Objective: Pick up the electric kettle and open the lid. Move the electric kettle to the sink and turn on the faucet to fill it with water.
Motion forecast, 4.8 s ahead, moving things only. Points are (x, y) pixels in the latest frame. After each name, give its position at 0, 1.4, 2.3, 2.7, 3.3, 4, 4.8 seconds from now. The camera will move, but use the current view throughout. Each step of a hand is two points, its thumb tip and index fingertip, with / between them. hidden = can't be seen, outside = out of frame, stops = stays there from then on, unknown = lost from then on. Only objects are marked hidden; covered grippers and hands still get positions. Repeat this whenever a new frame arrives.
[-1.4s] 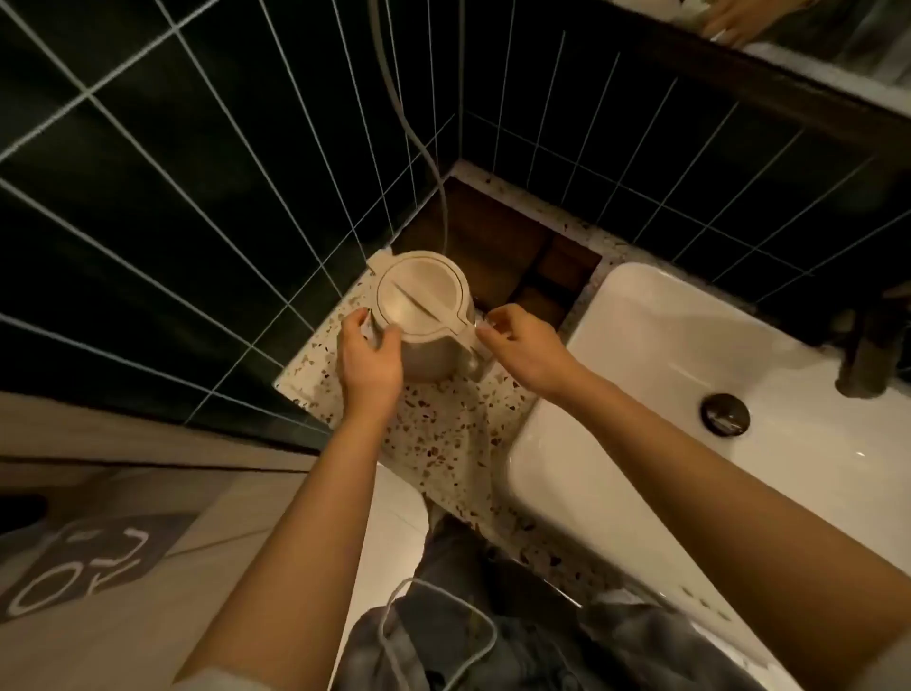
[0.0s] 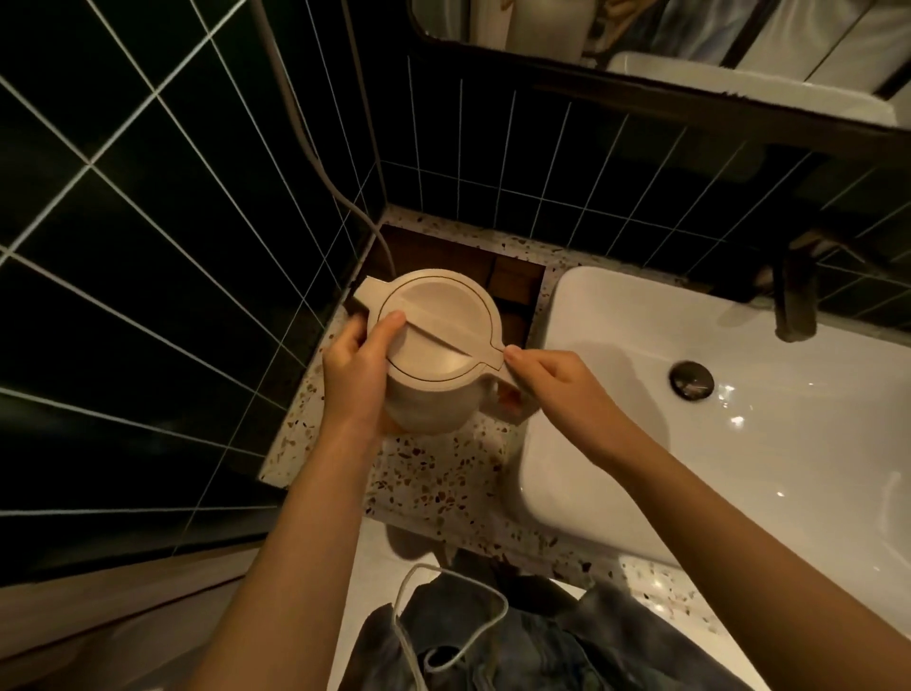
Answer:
cream electric kettle: (436, 349) (588, 458) (588, 465) (575, 461) (579, 459) (778, 427) (767, 400)
left hand: (400, 312)/(404, 299) (545, 421)/(549, 401) (694, 496)/(688, 419) (671, 457)/(650, 396) (570, 435)/(530, 397) (752, 420)/(733, 381) (764, 335)/(746, 343)
right hand: (510, 343)/(492, 392) (684, 503)/(690, 548) (664, 504)/(676, 552) (674, 499)/(683, 542) (682, 489)/(670, 542) outside/(856, 488) (857, 393)/(863, 422)

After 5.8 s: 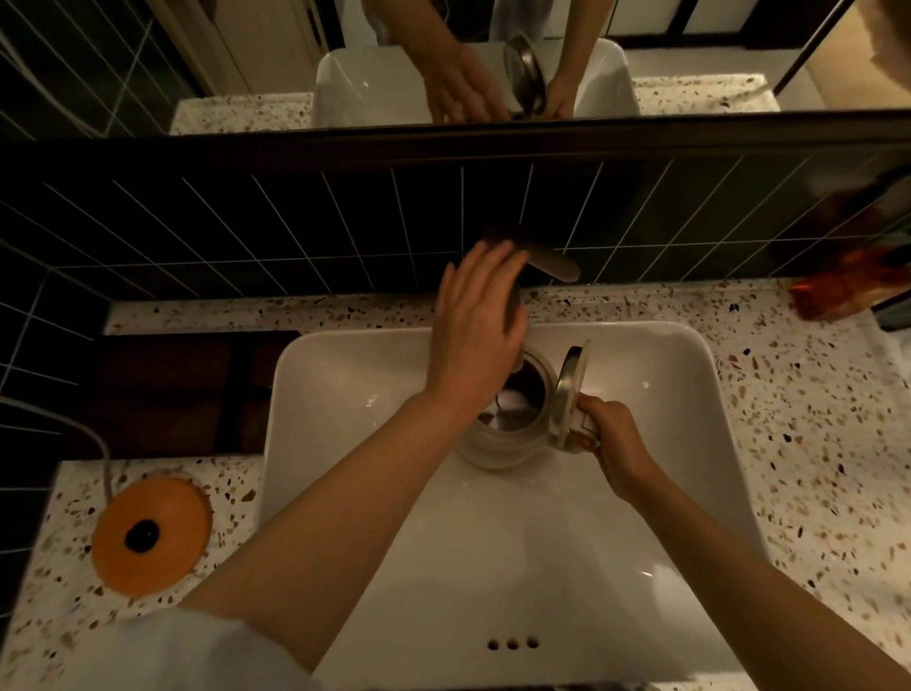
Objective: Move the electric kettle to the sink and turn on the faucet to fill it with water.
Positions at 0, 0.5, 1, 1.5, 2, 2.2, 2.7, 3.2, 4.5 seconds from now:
metal faucet lever: (541, 261) (544, 260) (538, 247) (528, 244) stops
left hand: (522, 303)/(516, 247) (565, 281)/(565, 242) (562, 255)/(557, 214) (445, 359)/(429, 327) (451, 375)/(467, 375) (452, 375)/(468, 376) (451, 374)/(471, 376) (452, 372)/(471, 378) (459, 335)/(422, 301)
right hand: (575, 393)/(553, 417) (574, 392)/(554, 416) (575, 387)/(558, 416) (574, 391)/(553, 411) (572, 388)/(559, 418) (571, 389)/(559, 421) (571, 389)/(557, 419) (572, 389)/(561, 427) (569, 386)/(571, 420)

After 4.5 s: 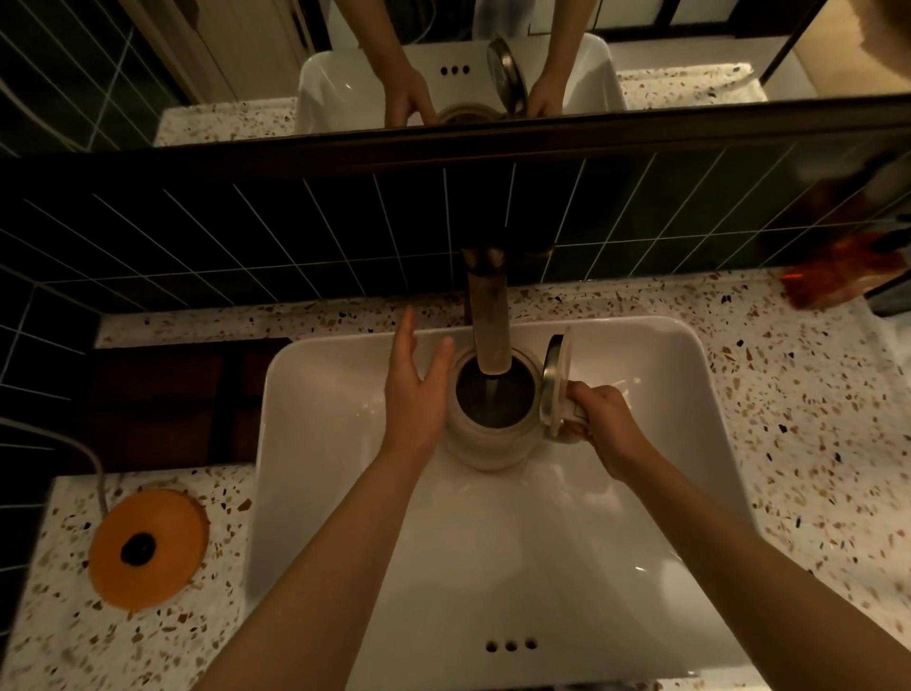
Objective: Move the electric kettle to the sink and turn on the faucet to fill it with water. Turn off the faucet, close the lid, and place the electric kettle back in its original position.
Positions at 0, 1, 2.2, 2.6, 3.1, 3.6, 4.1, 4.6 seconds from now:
cream electric kettle: (494, 406) (491, 405) (490, 407) (492, 408) (493, 408) (491, 410) (489, 454) (351, 570)
metal faucet lever: (512, 244) (514, 245) (515, 247) (525, 260) stops
left hand: (446, 338)/(409, 305) (510, 286)/(529, 239) (535, 267)/(546, 223) (544, 284)/(553, 265) (474, 284)/(470, 246) (430, 375)/(455, 384) (431, 417)/(447, 423) (248, 539)/(284, 515)
right hand: (560, 384)/(563, 419) (563, 386)/(566, 422) (559, 384)/(552, 417) (562, 385)/(550, 415) (560, 386)/(549, 419) (562, 388)/(547, 419) (561, 426)/(551, 467) (455, 517)/(437, 564)

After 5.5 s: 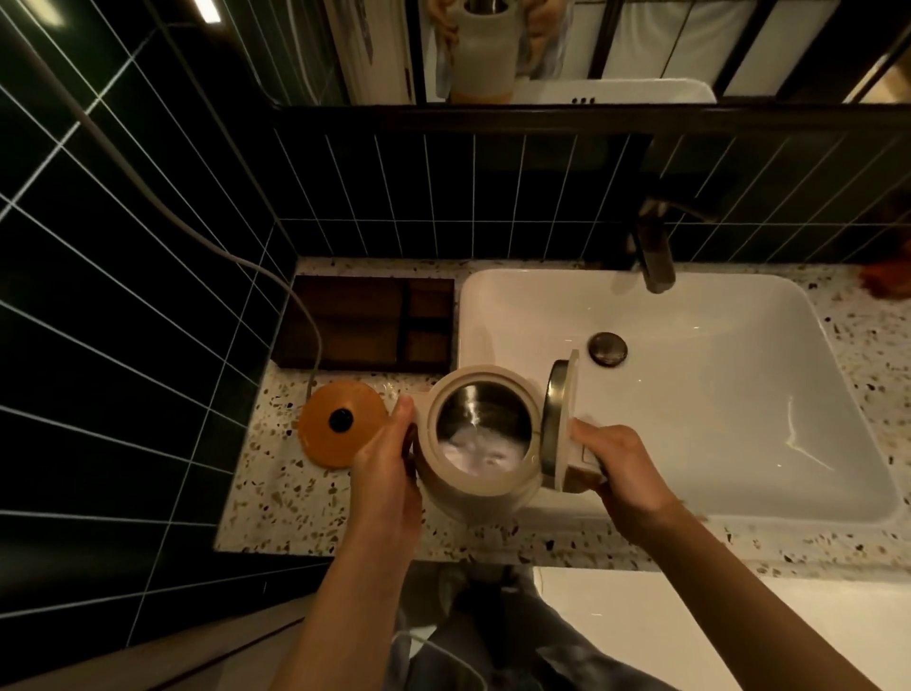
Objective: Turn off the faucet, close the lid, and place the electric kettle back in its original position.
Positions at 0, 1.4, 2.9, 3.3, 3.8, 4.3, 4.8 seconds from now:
cream electric kettle: (481, 443) (493, 433) (340, 390) (303, 403) (315, 394) (322, 391) (322, 393)
left hand: (413, 398)/(442, 410) (466, 414)/(472, 365) (311, 393)/(294, 362) (279, 412)/(262, 384) (295, 403)/(278, 378) (304, 397)/(289, 375) (301, 387)/(284, 379)
right hand: (564, 422)/(544, 455) (579, 411)/(575, 472) (405, 356)/(413, 395) (341, 362)/(375, 404) (357, 361)/(382, 387) (371, 361)/(380, 388) (370, 361)/(377, 387)

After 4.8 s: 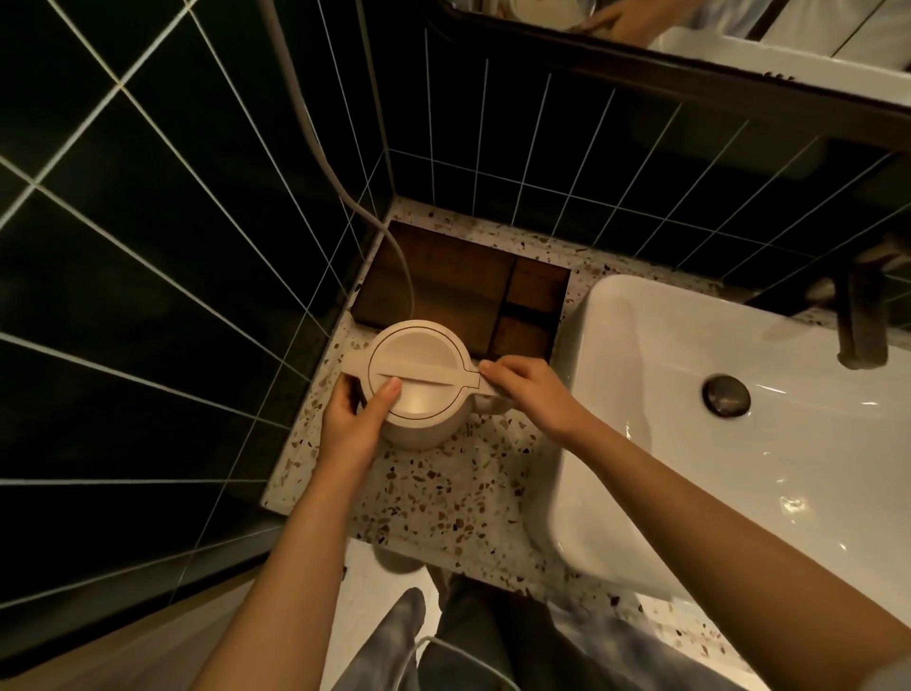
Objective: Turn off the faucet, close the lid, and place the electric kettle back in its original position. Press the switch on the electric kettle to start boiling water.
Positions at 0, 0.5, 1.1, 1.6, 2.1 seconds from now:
left hand: (401, 375)/(376, 354) (388, 403)/(363, 382) (432, 455)/(382, 400) (444, 421)/(431, 369) (437, 427)/(429, 369)
right hand: (483, 362)/(481, 392) (532, 378)/(530, 362) (534, 457)/(526, 439) (494, 484)/(481, 426) (490, 476)/(480, 427)

